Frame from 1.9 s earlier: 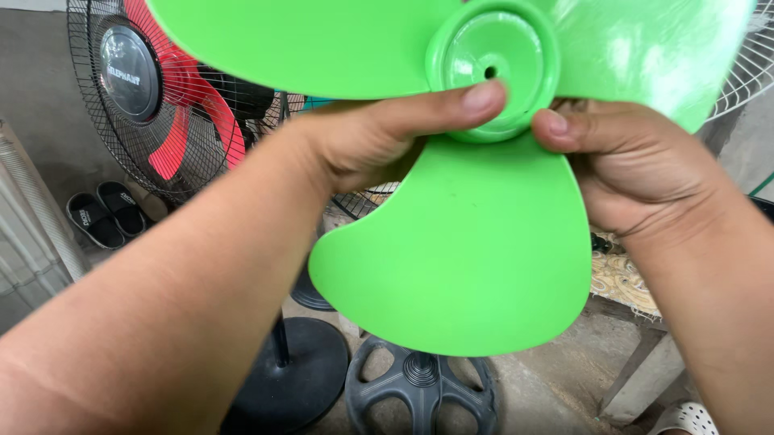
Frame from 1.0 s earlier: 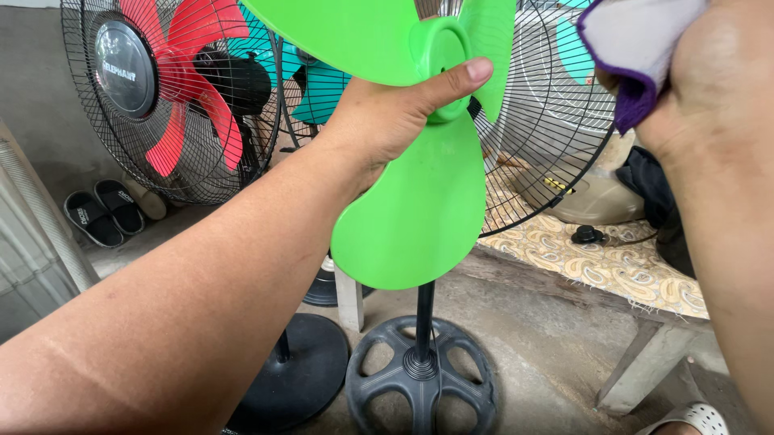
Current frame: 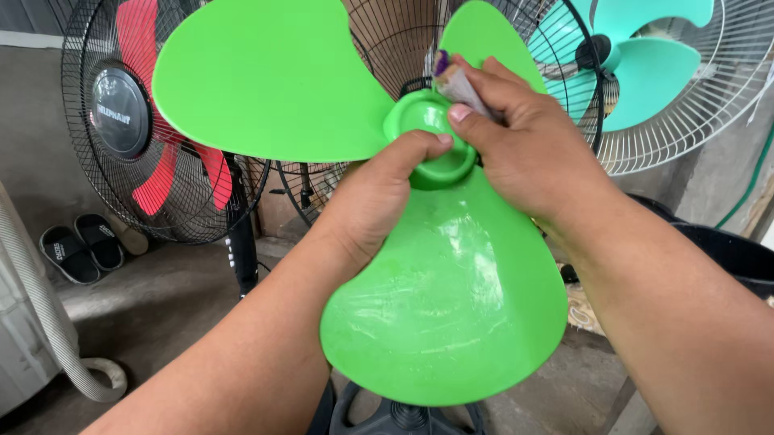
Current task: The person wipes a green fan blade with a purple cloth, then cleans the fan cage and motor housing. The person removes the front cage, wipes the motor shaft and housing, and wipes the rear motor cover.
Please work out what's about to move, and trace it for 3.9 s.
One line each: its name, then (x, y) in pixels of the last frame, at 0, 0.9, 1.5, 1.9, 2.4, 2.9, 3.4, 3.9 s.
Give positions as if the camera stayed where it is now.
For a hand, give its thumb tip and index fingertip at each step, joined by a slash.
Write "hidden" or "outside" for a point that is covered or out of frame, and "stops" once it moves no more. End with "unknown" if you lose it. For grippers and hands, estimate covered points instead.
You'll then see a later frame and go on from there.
green three-blade fan propeller: (429, 130) (467, 168) (418, 156) (422, 175) (418, 132) (435, 141) (425, 119) (415, 119)
purple and white cloth: (457, 82) (561, 12) (442, 118) (429, 129) (423, 167) (509, 113) (426, 187) (449, 180)
left hand: (437, 139)/(459, 156) (471, 185)/(492, 173) (427, 100)/(453, 118) (409, 90)/(445, 123) (398, 89)/(423, 142) (443, 80)/(450, 91) (393, 45)/(432, 54) (385, 46)/(440, 87)
right hand: (457, 114)/(451, 74) (552, 20)/outside (448, 130)/(448, 96) (449, 170)/(430, 142) (452, 186)/(429, 167) (502, 134)/(488, 102) (431, 232)/(415, 174) (436, 231)/(431, 173)

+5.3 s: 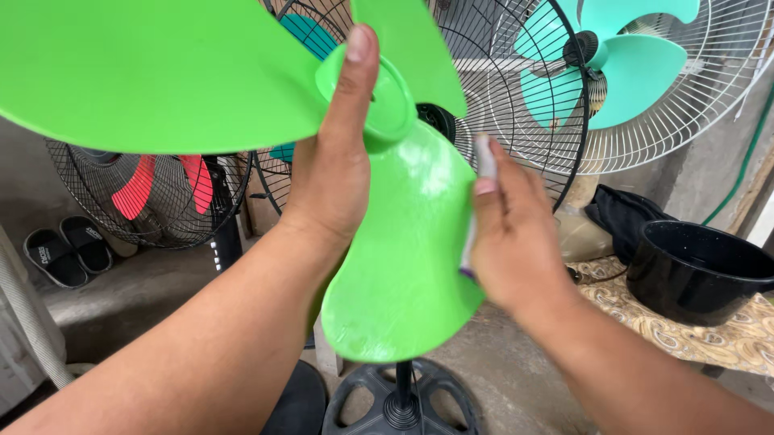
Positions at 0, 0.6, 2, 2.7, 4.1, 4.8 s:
green three-blade fan propeller: (380, 104) (523, 297) (513, 245) (492, 204) (480, 235) (480, 235)
purple and white cloth: (479, 199) (575, 399) (527, 327) (521, 241) (597, 152) (474, 56)
black pedestal fan with rear cage and bare motor: (435, 123) (435, 123) (372, 136) (327, 127) (415, 152) (425, 148)
left hand: (358, 50)/(395, 70) (544, 329)/(545, 308) (390, 261)/(361, 223) (389, 251)/(359, 223) (285, 253)/(282, 258) (342, 14)/(322, 63)
right hand: (473, 185)/(474, 160) (558, 327)/(524, 319) (526, 285)/(505, 299) (503, 222)/(500, 228) (633, 145)/(623, 144) (480, 55)/(492, 35)

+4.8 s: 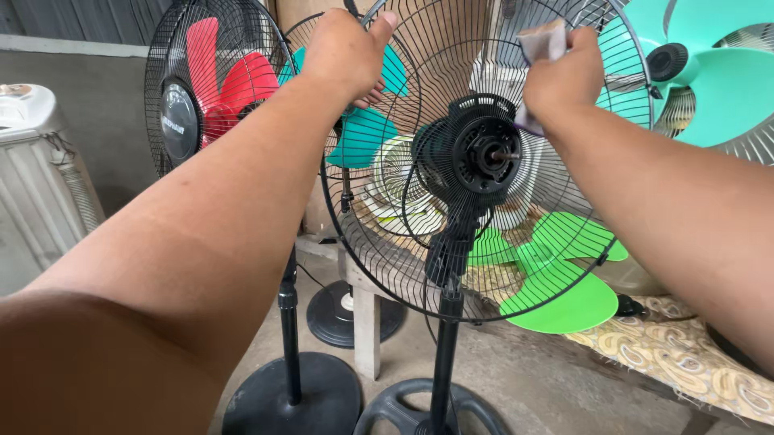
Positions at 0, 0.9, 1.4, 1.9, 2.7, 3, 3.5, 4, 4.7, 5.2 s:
purple and white cloth: (539, 58) (459, 48) (413, 144) (479, 119) (586, 79) (447, 37) (571, 181) (486, 108) (498, 140) (516, 161)
black pedestal fan with rear cage and bare motor: (478, 157) (477, 161) (471, 200) (484, 151) (477, 162) (484, 162) (472, 155) (466, 161) (465, 160) (478, 160)
left hand: (394, 16)/(372, 66) outside/(354, 73) outside/(354, 74) outside/(356, 63) (353, 5)/(352, 79) (366, 9)/(359, 81) (347, 2)/(345, 74) (352, 1)/(349, 76) (347, 7)/(351, 78) (362, 9)/(354, 76)
right hand: (547, 57)/(562, 35) (470, 29)/(459, 9) (420, 119)/(414, 106) (376, 88)/(363, 71) (605, 83)/(601, 68) (485, 27)/(460, 31) (585, 190)/(590, 165) (506, 130)/(489, 108) (514, 167)/(493, 143) (529, 161)/(531, 138)

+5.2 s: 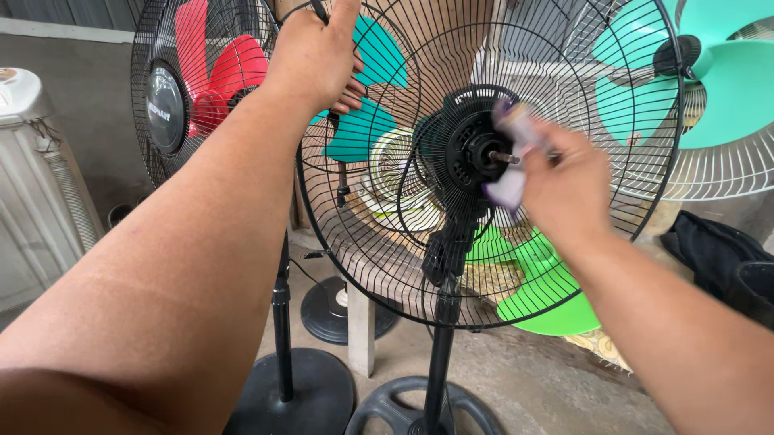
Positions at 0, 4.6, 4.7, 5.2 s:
purple and white cloth: (513, 155) (558, 164) (576, 153) (548, 119)
black pedestal fan with rear cage and bare motor: (474, 152) (479, 173) stops
left hand: outside/(342, 61) (526, 47)/(495, 27) (545, 125)/(511, 123) (557, 90)/(537, 114)
right hand: (526, 155)/(529, 130) (621, 116)/(578, 113) (635, 110)/(578, 102) (521, 137)/(547, 74)

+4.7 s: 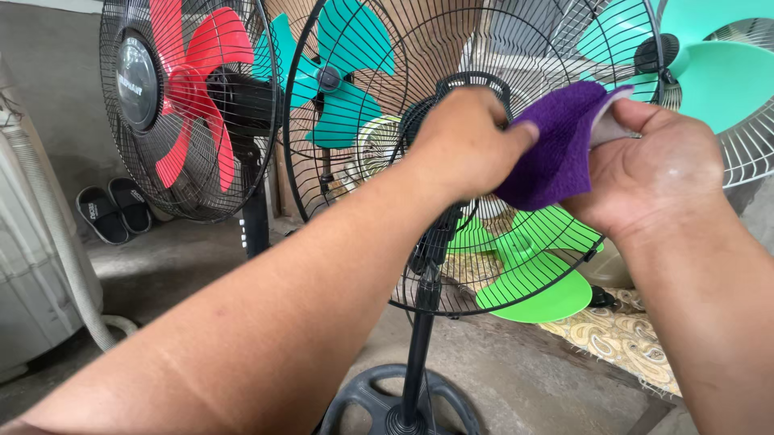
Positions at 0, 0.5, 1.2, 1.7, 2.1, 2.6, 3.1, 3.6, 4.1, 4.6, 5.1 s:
purple and white cloth: (560, 145) (534, 109) (423, 203) (436, 15) (419, 71) (407, 170) (376, 229) (449, 266) (478, 200) (447, 212) (486, 156)
black pedestal fan with rear cage and bare motor: (450, 211) (450, 211) (463, 140) (436, 153) (475, 132) (458, 126) (462, 137) (460, 140) (460, 132) (461, 137) (454, 134)
left hand: (530, 116)/(497, 113) (543, 80)/(523, 105) (327, 40)/(319, 68) (325, 42)/(308, 65) (323, 37)/(312, 64) (318, 31)/(312, 62) (328, 41)/(320, 66) (331, 40)/(323, 68) (331, 34)/(313, 53) (330, 40)/(315, 63) (324, 42)/(314, 71)
right hand: (618, 103)/(563, 94) (507, 127)/(534, 63) (384, 247)/(368, 201) (454, 9)/outside (390, 124)/(399, 63) (374, 228)/(370, 173) (344, 273)/(336, 220) (438, 310)/(424, 266) (445, 191)/(475, 166) (440, 230)/(442, 195) (492, 156)/(498, 134)

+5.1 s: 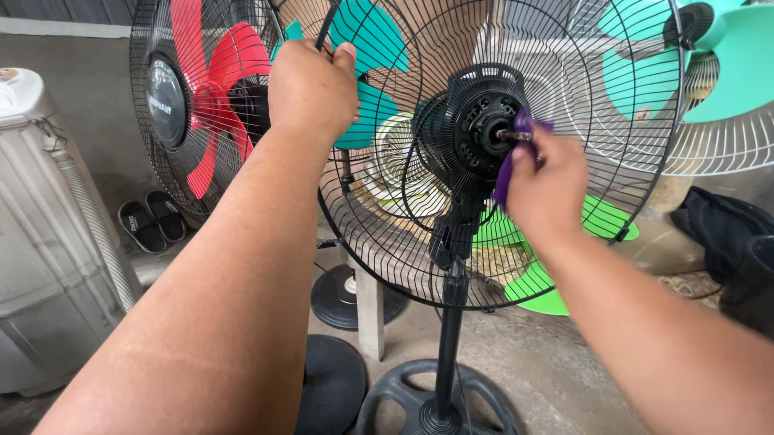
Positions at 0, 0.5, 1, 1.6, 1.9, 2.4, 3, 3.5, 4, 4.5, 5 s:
purple and white cloth: (515, 151) (520, 135) (515, 122) (513, 143) (506, 133) (482, 169) (528, 82) (511, 154) (516, 151) (517, 131) (545, 15)
black pedestal fan with rear cage and bare motor: (480, 130) (478, 132) (477, 133) (472, 135) (473, 139) (463, 174) (472, 166) (461, 133) (473, 141) (471, 142) (477, 134)
left hand: (348, 48)/(340, 78) (348, 49)/(341, 76) (347, 49)/(339, 74) (349, 50)/(342, 76) (349, 52)/(339, 78) (416, 104)/outside (488, 164)/(500, 82) (491, 132)/(501, 95) (499, 158)/(507, 114) (478, 140)/(495, 118) outside
right hand: (521, 151)/(527, 128) (523, 140)/(522, 113) (521, 131)/(507, 104) (510, 146)/(512, 114) (516, 136)/(498, 114) (498, 181)/(477, 168) (508, 109)/(514, 94) (500, 122)/(510, 113) (507, 128)/(513, 127) (503, 124)/(513, 116) (546, 36)/(563, 25)

